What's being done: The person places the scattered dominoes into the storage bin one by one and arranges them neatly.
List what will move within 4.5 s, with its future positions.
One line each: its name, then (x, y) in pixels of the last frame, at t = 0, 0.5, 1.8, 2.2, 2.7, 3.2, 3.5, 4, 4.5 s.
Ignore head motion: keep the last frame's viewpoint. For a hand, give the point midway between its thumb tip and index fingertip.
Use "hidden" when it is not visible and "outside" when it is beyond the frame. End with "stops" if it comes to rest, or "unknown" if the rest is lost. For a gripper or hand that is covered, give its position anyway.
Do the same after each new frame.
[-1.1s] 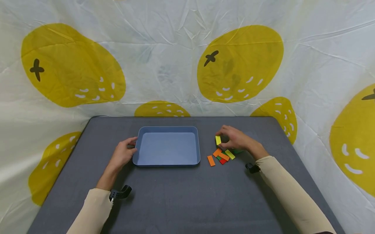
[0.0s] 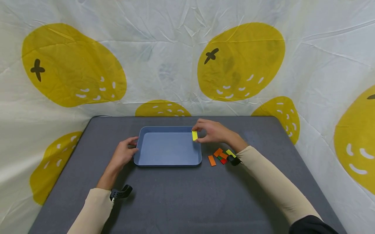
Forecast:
yellow domino: (195, 136) (180, 136) (152, 143) (148, 144) stops
right hand: (198, 138) (183, 138) (155, 145) (151, 146) (151, 144) (168, 141) (179, 139) (201, 138) (218, 139)

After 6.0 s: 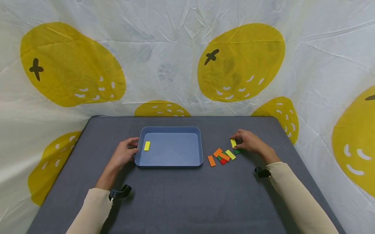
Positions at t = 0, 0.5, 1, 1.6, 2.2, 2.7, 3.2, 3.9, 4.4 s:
yellow domino: (233, 143) (233, 143) (230, 141) (223, 138) (212, 136) (203, 136) (190, 135) (172, 137) (161, 140)
right hand: (236, 144) (236, 144) (233, 143) (226, 140) (215, 138) (206, 138) (192, 137) (174, 139) (164, 143)

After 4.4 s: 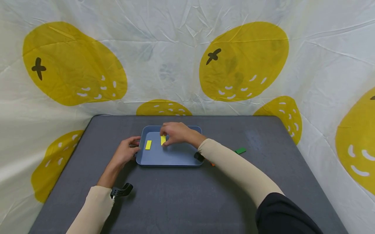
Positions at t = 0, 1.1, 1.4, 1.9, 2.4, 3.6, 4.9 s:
yellow domino: (163, 140) (154, 147) stops
right hand: (165, 142) (157, 149) (156, 149) (156, 147) (165, 144) (205, 143) (236, 156)

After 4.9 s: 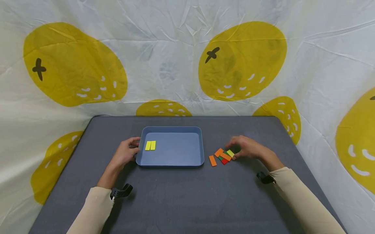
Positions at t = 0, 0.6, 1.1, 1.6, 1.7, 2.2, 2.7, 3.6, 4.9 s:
yellow domino: (231, 154) (232, 155) (231, 154) (232, 154) (232, 153) (232, 151) (229, 148) (216, 140) (194, 137)
right hand: (234, 154) (235, 156) (235, 155) (235, 155) (235, 155) (235, 153) (233, 150) (219, 142) (198, 139)

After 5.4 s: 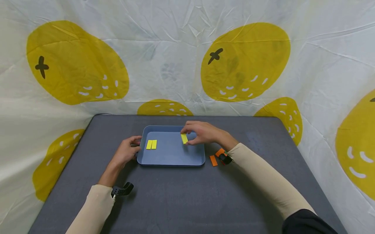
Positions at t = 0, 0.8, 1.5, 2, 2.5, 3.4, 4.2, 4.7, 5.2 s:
yellow domino: (184, 138) (169, 141) (161, 142) (159, 144) stops
right hand: (188, 140) (171, 142) (163, 145) (163, 146) (161, 147) (168, 142) (187, 141) (205, 139) (214, 144)

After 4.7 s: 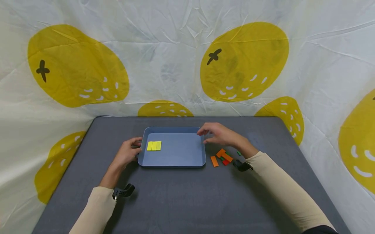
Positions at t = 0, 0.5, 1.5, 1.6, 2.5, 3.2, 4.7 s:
orange domino: (214, 161) (214, 161) (215, 161) (214, 161) (215, 161) (213, 155) (192, 142)
right hand: (204, 140) (213, 145) (218, 161) (217, 162) (218, 162) (216, 156) (195, 144)

